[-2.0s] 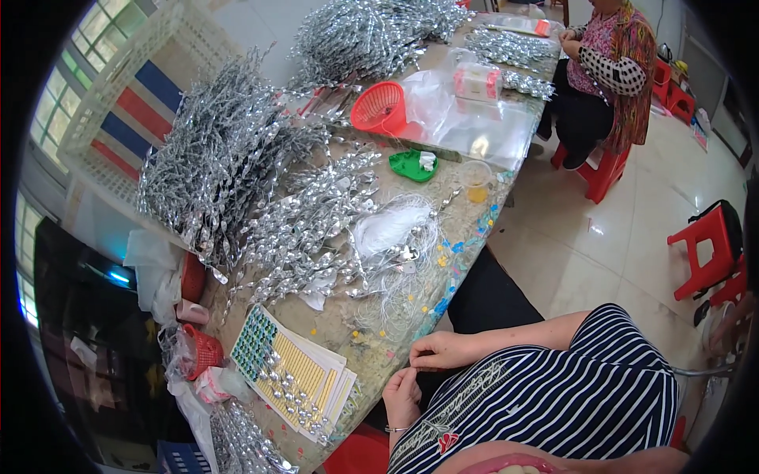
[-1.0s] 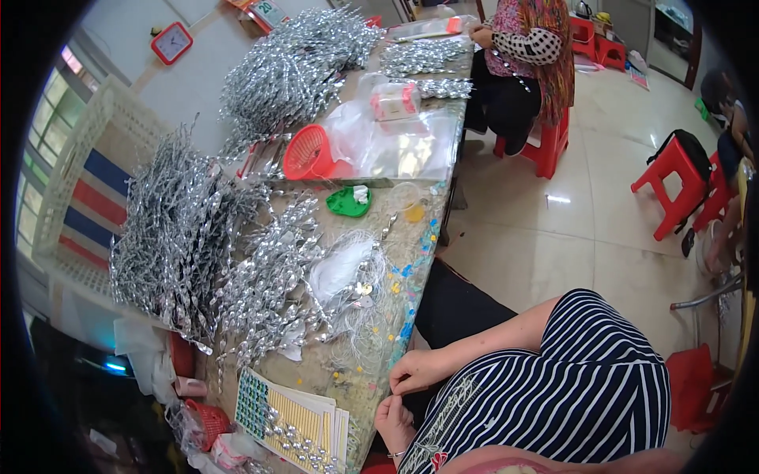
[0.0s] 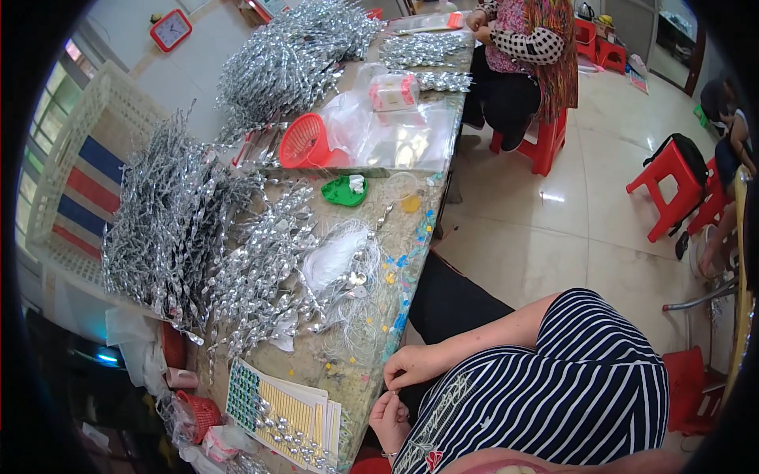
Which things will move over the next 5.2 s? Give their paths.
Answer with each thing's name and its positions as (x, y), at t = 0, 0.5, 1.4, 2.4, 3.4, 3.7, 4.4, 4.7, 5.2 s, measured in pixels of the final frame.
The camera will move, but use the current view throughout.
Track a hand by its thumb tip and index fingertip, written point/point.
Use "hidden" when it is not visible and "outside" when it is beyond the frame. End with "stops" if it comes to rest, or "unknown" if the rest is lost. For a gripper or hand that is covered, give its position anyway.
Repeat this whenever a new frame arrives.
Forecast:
silver twisted metal spiral: hidden hidden hidden hidden (370, 405) (374, 401) (381, 394) (381, 412) (310, 449)
thin white string: hidden hidden (388, 389) (377, 379) (389, 380) (385, 384) (405, 362) (394, 345) hidden
left hand: (391, 395)/(395, 391) (392, 392)/(393, 390) (388, 395)/(394, 391) (378, 390)/(379, 382) (392, 391)/(394, 385) (390, 389)/(391, 383) (406, 391)/(407, 385) (412, 400)/(408, 392) (335, 448)/(341, 447)
right hand: (394, 389)/(394, 387) (396, 389)/(394, 386) (389, 386)/(390, 384) (378, 372)/(376, 375) (391, 374)/(389, 372) (390, 382)/(389, 377) (406, 345)/(412, 345) (381, 318)/(387, 323) (349, 337)/(355, 340)

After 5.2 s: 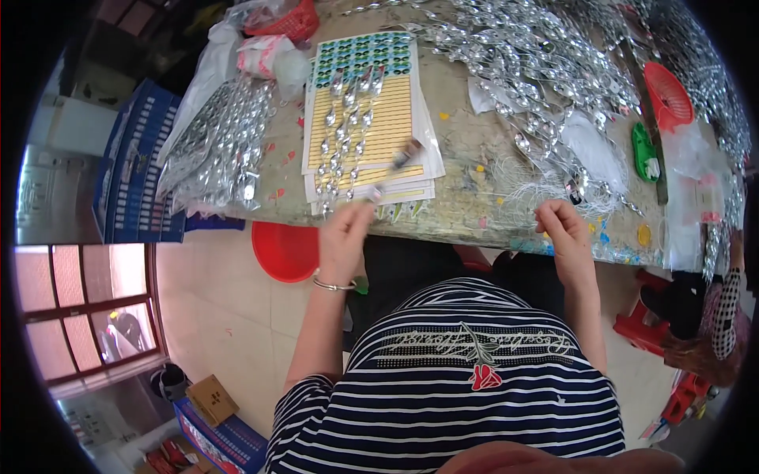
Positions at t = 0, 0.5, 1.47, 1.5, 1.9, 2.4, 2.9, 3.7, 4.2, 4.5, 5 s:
silver twisted metal spiral: (372, 197) (323, 144) (328, 127) stops
silver twisted metal spiral: (602, 185) (602, 185) (584, 156) (587, 154) (596, 170) (459, 127) (478, 219) (473, 209) (459, 216) (457, 212) (475, 219)
thin white string: hidden hidden hidden hidden hidden hidden (611, 179) (553, 201) (491, 223) (501, 219) (511, 228)
left hand: (367, 211)/(368, 213) (313, 142)/(312, 133) (442, 167)/(448, 152) (451, 168)/(457, 154) (492, 191)/(499, 167) (474, 138)/(479, 114) (485, 229)/(492, 213) (484, 217)/(491, 214) (487, 222)/(486, 213) (487, 213)/(489, 209) (507, 229)/(510, 214)
right hand: (545, 208)/(539, 214) (530, 225)/(526, 231) (630, 180)/(634, 176) (632, 178)/(637, 174) (633, 219)/(633, 212) (587, 204)/(582, 199) (610, 179)/(611, 182) (587, 192)/(580, 195) (496, 236)/(494, 237) (515, 222)/(510, 223) (518, 231)/(515, 224)

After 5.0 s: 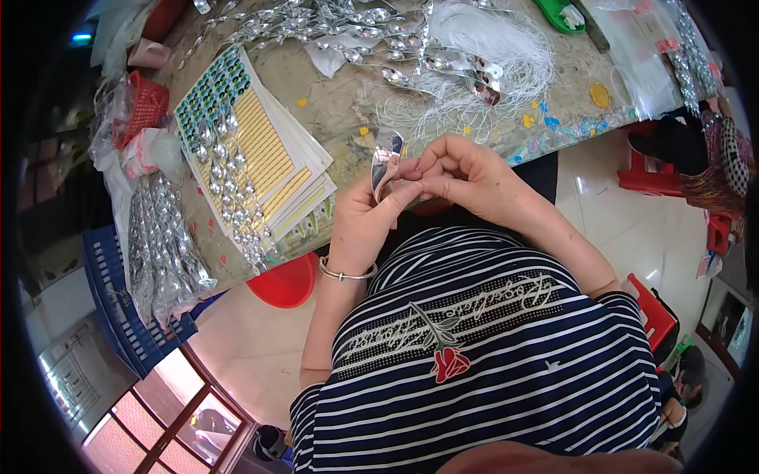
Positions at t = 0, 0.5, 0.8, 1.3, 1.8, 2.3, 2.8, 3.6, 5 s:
silver twisted metal spiral: (376, 196) (363, 199) (348, 197) (373, 168) (388, 176) (382, 178) (388, 183) (400, 190) (363, 231)
thin white string: (420, 181) (415, 187) (406, 188) (426, 171) (413, 138) (409, 135) (407, 142) (413, 154) (425, 194)
left hand: (414, 187)/(413, 165) (409, 193)/(402, 172) (394, 191)/(386, 171) (387, 178)/(382, 148) (401, 185)/(384, 139) (397, 191)/(378, 142) (403, 194)/(385, 146) (412, 206)/(400, 154) (359, 218)/(367, 210)
right hand: (427, 182)/(423, 175) (422, 184)/(422, 177) (419, 195)/(414, 188) (442, 177)/(440, 175) (433, 142)/(431, 139) (428, 136)/(428, 131) (424, 144)/(425, 136) (418, 164)/(417, 137) (483, 176)/(484, 173)

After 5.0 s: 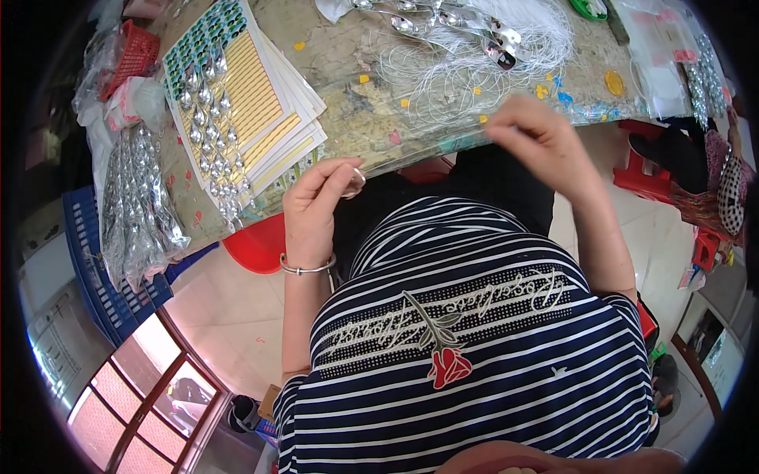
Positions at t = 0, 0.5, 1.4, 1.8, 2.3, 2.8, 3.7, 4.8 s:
silver twisted metal spiral: (352, 185) (349, 191) (341, 204) (344, 204) (345, 204) (342, 205) (342, 201) (336, 201)
thin white string: (427, 149) (418, 125) (440, 119) (425, 132) (427, 149) (432, 141) (443, 151) (434, 144)
left hand: (350, 170)/(360, 162) (376, 135)/(382, 119) (419, 152)/(435, 159) (424, 151)/(443, 157) (435, 168)/(447, 174) (421, 149)/(433, 149) (427, 166)/(431, 160) (419, 158)/(424, 152)
right hand: (494, 136)/(495, 134) (459, 136)/(459, 134) (473, 84)/(457, 92) (440, 113)/(430, 114) (438, 144)/(429, 137) (442, 130)/(435, 128) (456, 138)/(437, 138) (449, 130)/(433, 134)

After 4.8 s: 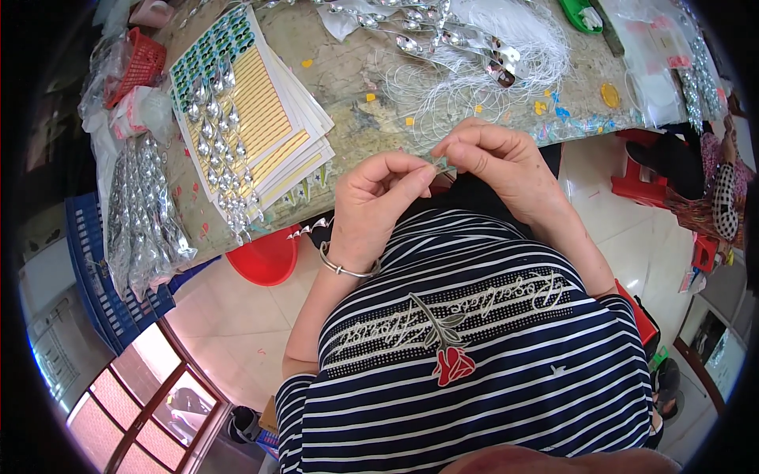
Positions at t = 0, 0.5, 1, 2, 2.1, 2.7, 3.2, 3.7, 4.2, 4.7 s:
thin white string: (440, 162) (441, 169) (436, 156) (418, 151) (424, 151) (428, 160) (428, 152) (422, 154) stops
left hand: (425, 175)/(430, 170) (429, 181)/(431, 177) (417, 174)/(418, 167) (413, 161)/(420, 157) (414, 162)/(420, 158) (424, 170)/(430, 172) (415, 165)/(420, 164) (418, 169)/(420, 165) (414, 163)/(418, 161) (413, 163)/(416, 161)
right hand: (454, 150)/(439, 152) (451, 166)/(432, 155) (460, 142)/(464, 140) (432, 181)/(430, 171) (440, 169)/(441, 162) (431, 148)/(431, 151) (445, 142)/(436, 135) (440, 160)/(438, 148) (429, 159)/(435, 149) (430, 153)/(427, 149)

